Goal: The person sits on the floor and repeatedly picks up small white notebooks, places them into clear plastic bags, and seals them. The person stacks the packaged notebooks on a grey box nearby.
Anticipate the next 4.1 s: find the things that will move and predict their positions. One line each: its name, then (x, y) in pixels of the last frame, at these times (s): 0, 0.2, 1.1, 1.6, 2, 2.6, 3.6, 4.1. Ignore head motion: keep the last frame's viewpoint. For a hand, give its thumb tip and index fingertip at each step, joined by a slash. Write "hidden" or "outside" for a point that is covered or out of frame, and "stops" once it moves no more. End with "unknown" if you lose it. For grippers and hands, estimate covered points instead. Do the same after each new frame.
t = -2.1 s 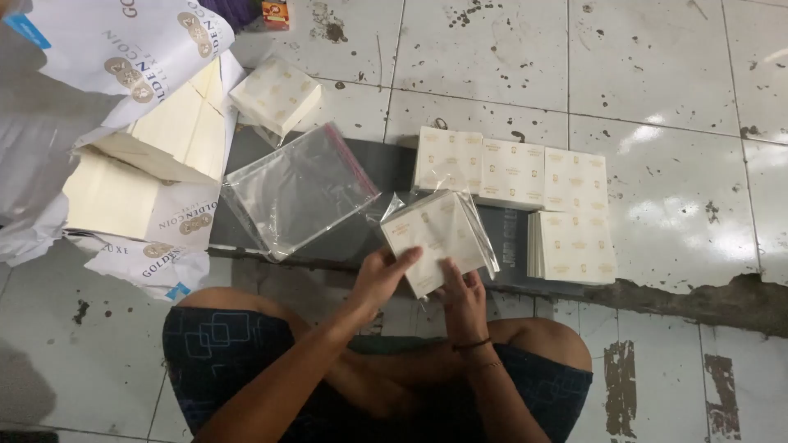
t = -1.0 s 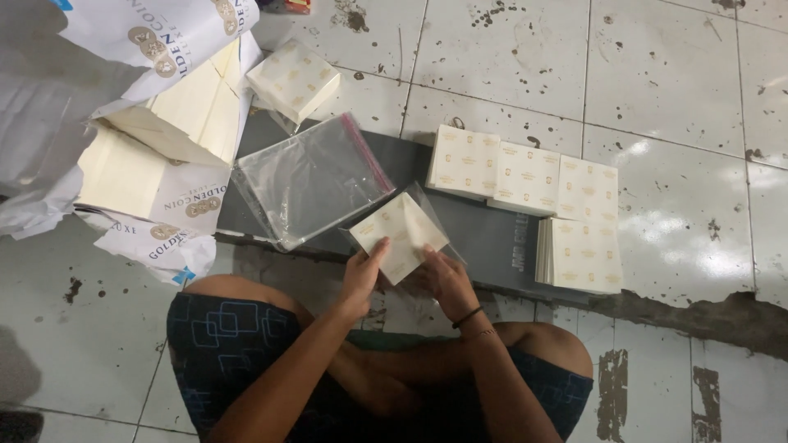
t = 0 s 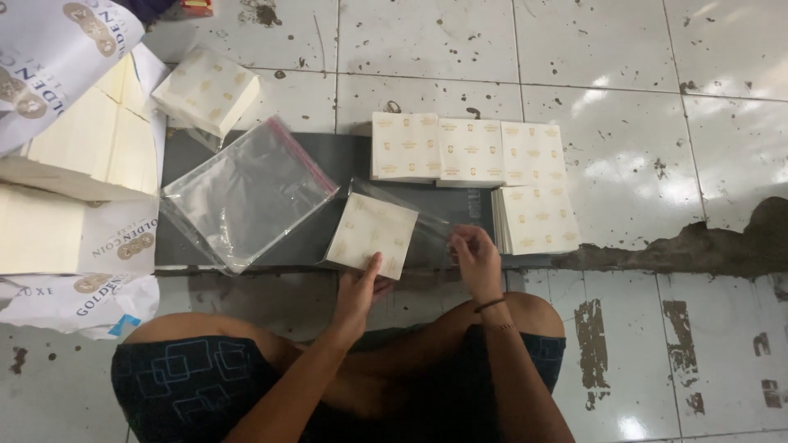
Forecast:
stack of white gold-printed paper squares: (372, 236) (375, 238) (375, 238) (375, 238) (375, 238) (375, 238) (424, 215) (422, 212)
clear plastic bag: (387, 234) (389, 233) (405, 240) (407, 237) (401, 238) (395, 236) (425, 213) (425, 210)
left hand: (380, 248)/(371, 259) (395, 275)/(385, 309) (454, 220)/(449, 220) (459, 212)/(454, 219) (455, 204)/(448, 210) (451, 196)/(433, 211) (367, 178)/(378, 181) (392, 225)/(396, 181)
right hand: (454, 238)/(454, 230) (463, 236)/(472, 227) (472, 224)/(468, 226) (463, 218)/(464, 220) (472, 228)/(472, 228) (576, 283)/(586, 280) (449, 234)/(461, 220) (430, 244)/(480, 202)

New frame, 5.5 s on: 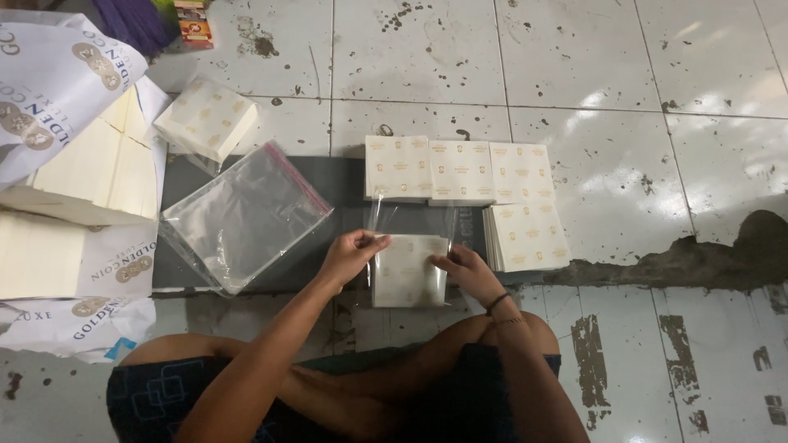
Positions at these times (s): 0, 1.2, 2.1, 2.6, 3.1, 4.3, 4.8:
left hand: (392, 238)/(384, 245) (363, 235)/(352, 217) (377, 232)/(373, 226) (377, 238)/(372, 231) (371, 222)/(366, 231) (364, 262)/(353, 258) (366, 263)/(364, 265)
right hand: (434, 259)/(439, 267) (448, 225)/(449, 218) (434, 235)/(439, 232) (443, 234)/(446, 229) (451, 226)/(447, 235) (448, 264)/(448, 259) (431, 268)/(438, 261)

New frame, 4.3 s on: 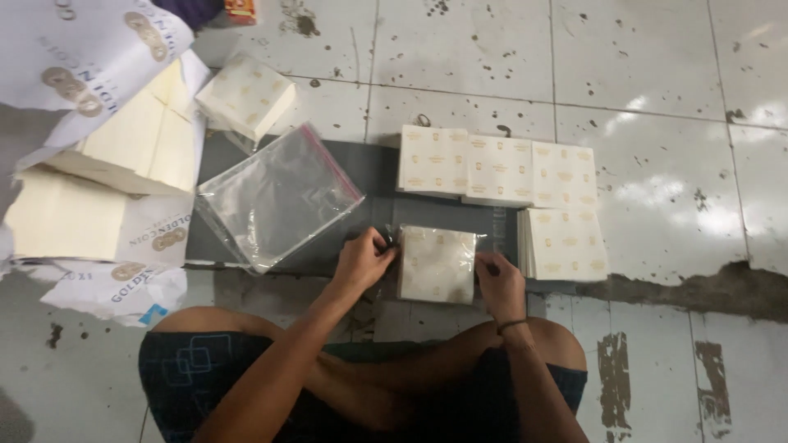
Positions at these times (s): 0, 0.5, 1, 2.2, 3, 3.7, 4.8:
stack of white gold-printed paper squares: (437, 265) (434, 265) (383, 215) (250, 79) (282, 72) stops
clear plastic bag: (437, 263) (437, 261) (386, 213) (249, 80) (277, 73) stops
clear plastic bag: hidden hidden hidden hidden hidden (293, 194) (340, 152)
plastic-wrapped pack of white paper squares: (246, 97) (246, 97) (246, 97) (266, 99) hidden hidden hidden
left hand: (391, 252)/(380, 247) (392, 254)/(390, 256) (358, 210)/(349, 232) (234, 91)/(240, 117) (325, 257)/(298, 204) (304, 247)/(282, 190) (324, 233)/(293, 187)
right hand: (478, 263)/(477, 258) (461, 266)/(468, 259) (417, 209)/(422, 196) (425, 250)/(419, 248) (386, 225)/(384, 212) (354, 185)/(359, 193) (406, 176)/(398, 173)

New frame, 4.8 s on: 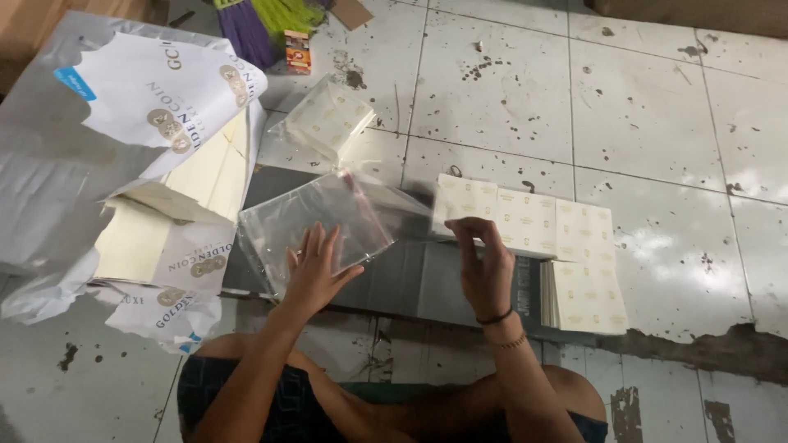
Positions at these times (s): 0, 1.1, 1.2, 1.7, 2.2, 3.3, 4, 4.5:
stack of white gold-printed paper squares: (586, 297) (586, 297) (586, 297) (588, 301) (578, 298) (564, 297) (540, 333) (501, 313)
clear plastic bag: (388, 197) (425, 274) (425, 274) hidden hidden hidden hidden hidden
left hand: (363, 270)/(337, 224) (439, 346)/(418, 280) (493, 354)/(469, 280) (577, 293)/(533, 281) (573, 307)/(565, 281) (567, 309)/(549, 279) (554, 330)/(521, 314) (503, 320)/(483, 302)
right hand: (460, 226)/(453, 224) (634, 292)/(640, 295) (625, 290)/(630, 295) (600, 301)/(606, 304) (585, 314)/(600, 296) (564, 315)/(584, 294) (556, 336)/(556, 315) (510, 338)/(505, 315)

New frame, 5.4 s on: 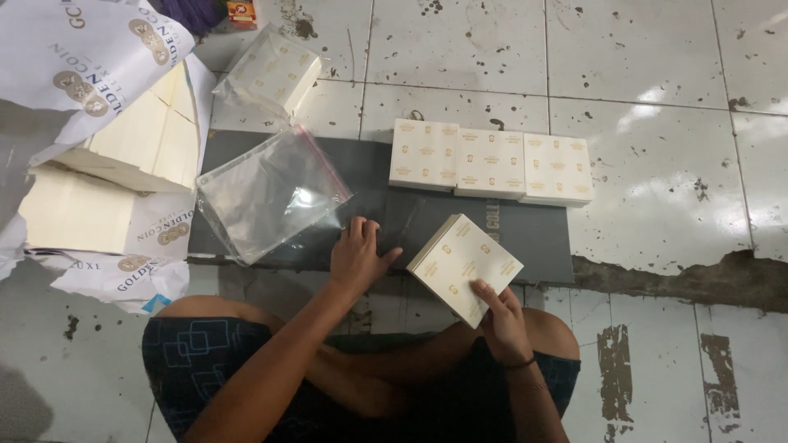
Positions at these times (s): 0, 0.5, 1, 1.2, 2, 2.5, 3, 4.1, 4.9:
stack of white gold-printed paper squares: (465, 268) (474, 271) (465, 271) (464, 272) (452, 273) (461, 273) (442, 273) (433, 268) (430, 274)
clear plastic bag: (351, 231) (382, 249) (382, 216) (378, 202) (363, 212) (359, 213) (370, 217) (367, 228) (373, 217)
left hand: (394, 243)/(374, 232) (371, 264)/(370, 263) (378, 245)/(369, 236) (387, 250)/(385, 241) (398, 259)/(392, 251) (401, 266)/(391, 234) (395, 247)/(391, 246) (393, 257)/(393, 255) (404, 257)/(403, 248)
right hand: (478, 282)/(470, 275) (486, 279)/(479, 278) (476, 278)/(472, 276) (476, 277)/(471, 276) (460, 282)/(456, 281) (471, 279)/(462, 281) (450, 281)/(447, 279) (442, 277)/(445, 266) (432, 281)/(435, 272)

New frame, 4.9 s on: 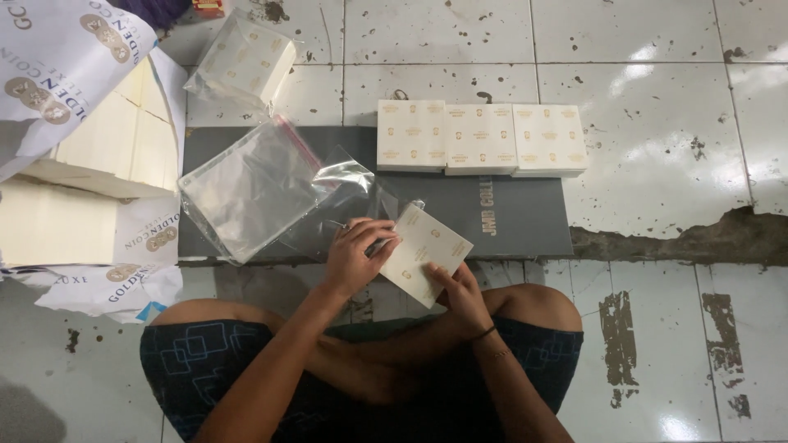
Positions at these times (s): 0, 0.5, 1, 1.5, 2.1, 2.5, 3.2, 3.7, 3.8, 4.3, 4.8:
stack of white gold-printed paper squares: (426, 253) (411, 254) (411, 249) (410, 240) (403, 232) (411, 226) (406, 233) (396, 224) (395, 228) (389, 238) (422, 203)
clear plastic bag: (362, 201) (356, 209) (363, 202) (365, 185) (385, 180) (391, 173) (402, 229) (394, 234) (394, 239) (398, 231) (427, 189)
left hand: (398, 239)/(396, 230) (385, 221)/(385, 217) (407, 242)/(408, 237) (382, 229)/(325, 208) (402, 237)/(382, 241) (389, 207)/(382, 221) (405, 254)/(396, 269) (420, 268)/(413, 289) (417, 276)/(410, 298) (397, 249)/(423, 205) (421, 216)/(400, 194)
right hand: (429, 261)/(431, 251) (415, 260)/(419, 253) (413, 258)/(416, 251) (415, 252)/(418, 239) (410, 257)/(409, 248) (420, 261)/(422, 244) (415, 249)/(414, 256) (412, 243)/(410, 246) (413, 243)/(411, 245) (413, 248)/(420, 225) (436, 227)/(462, 177)

